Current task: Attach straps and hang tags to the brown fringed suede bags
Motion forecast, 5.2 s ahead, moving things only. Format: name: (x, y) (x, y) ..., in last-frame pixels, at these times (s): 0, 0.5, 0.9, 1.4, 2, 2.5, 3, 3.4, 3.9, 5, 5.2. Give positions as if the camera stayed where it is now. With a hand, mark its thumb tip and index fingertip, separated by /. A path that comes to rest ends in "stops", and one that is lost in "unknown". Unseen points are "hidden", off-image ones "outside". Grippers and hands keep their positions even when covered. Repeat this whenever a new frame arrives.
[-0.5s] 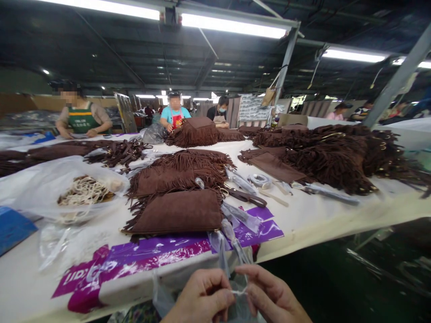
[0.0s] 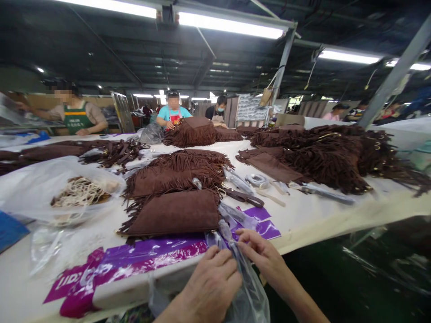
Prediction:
brown fringed suede bag: (175, 214) (168, 228) (163, 238) (158, 241) (162, 237) (161, 239) (161, 240) (160, 242) stops
kraft hang tag with white string: hidden hidden hidden (187, 289) (192, 284) (196, 280) (190, 282) (187, 280) stops
left hand: (233, 279)/(233, 284) (191, 274)/(197, 281) (178, 276)/(180, 276) (167, 304)/(177, 295) (180, 272)/(183, 263) (175, 286)/(184, 272) (173, 291)/(180, 275) (175, 286)/(179, 280) (180, 287)/(184, 278) (185, 282)/(182, 263) (185, 282)/(182, 267)
right hand: (238, 244)/(241, 251) (205, 281)/(199, 287) (173, 320)/outside (190, 291)/(189, 298) (186, 297)/(176, 295) (197, 285)/(195, 292) (193, 282)/(190, 289) (189, 282)/(188, 290) (190, 277)/(190, 288) stops

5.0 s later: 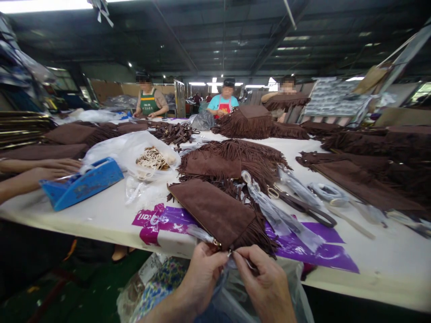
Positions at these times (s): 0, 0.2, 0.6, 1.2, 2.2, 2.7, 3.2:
brown fringed suede bag: (215, 213) (215, 212) (214, 213) (211, 213) (206, 209) stops
kraft hang tag with white string: (232, 257) (232, 256) (229, 256) (225, 258) (214, 251) (233, 274) (218, 266)
left hand: (235, 257)/(232, 240) (235, 258)/(231, 244) (230, 255)/(230, 241) (208, 247)/(203, 250) (210, 236)/(212, 244) (211, 248)/(207, 255) (202, 230)/(200, 244)
right hand: (236, 255)/(236, 264) (236, 254)/(235, 264) (234, 254)/(231, 263) (232, 254)/(226, 257) (216, 237)/(219, 253) (227, 248)/(226, 253) (236, 262)/(235, 249)

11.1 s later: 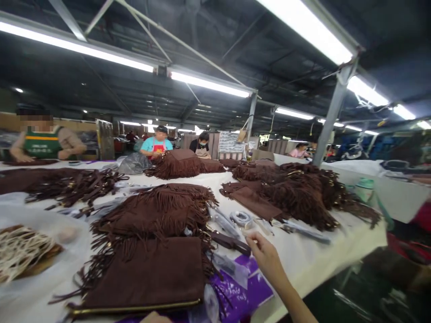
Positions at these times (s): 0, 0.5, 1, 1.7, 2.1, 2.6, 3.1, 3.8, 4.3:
brown fringed suede bag: (150, 274) (150, 274) (150, 274) (150, 274) (150, 274) (150, 274) (150, 274) (159, 279) (163, 276)
coiled plastic-wrapped strap with metal clasps: (241, 220) (241, 220) (235, 284) outside outside outside outside outside outside
right hand: (247, 238)/(246, 246) (242, 223)/(246, 227) (246, 286)/(256, 294) outside outside outside unknown

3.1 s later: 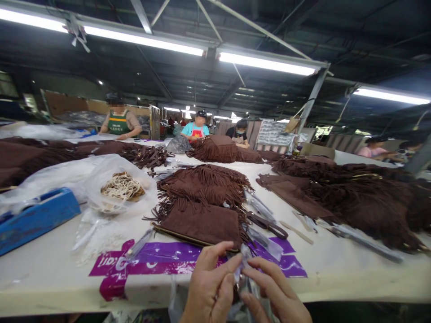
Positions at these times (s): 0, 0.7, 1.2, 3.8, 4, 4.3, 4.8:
brown fringed suede bag: (201, 223) (203, 227) (207, 226) (201, 229) (198, 227) (188, 219) (186, 217)
coiled plastic-wrapped strap with metal clasps: (242, 283) (280, 279) (228, 273) (240, 266) (230, 258) (213, 239) (209, 233)
left hand: (230, 274)/(244, 257) (200, 240)/(204, 230) (204, 219)/(203, 222) unknown

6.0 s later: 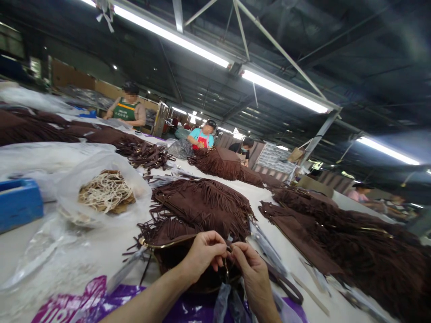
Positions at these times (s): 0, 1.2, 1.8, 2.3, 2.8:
brown fringed suede bag: (189, 251) (187, 255) (196, 266) (203, 268) (208, 279)
coiled plastic-wrapped strap with metal clasps: (224, 298) (224, 310) outside outside (207, 301)
left hand: (227, 248)/(225, 249) (222, 256)/(224, 263) (228, 263)/(230, 267) (177, 286)/(180, 278) (194, 256)/(191, 263)
right hand: (233, 248)/(230, 251) (229, 256)/(225, 266) unknown

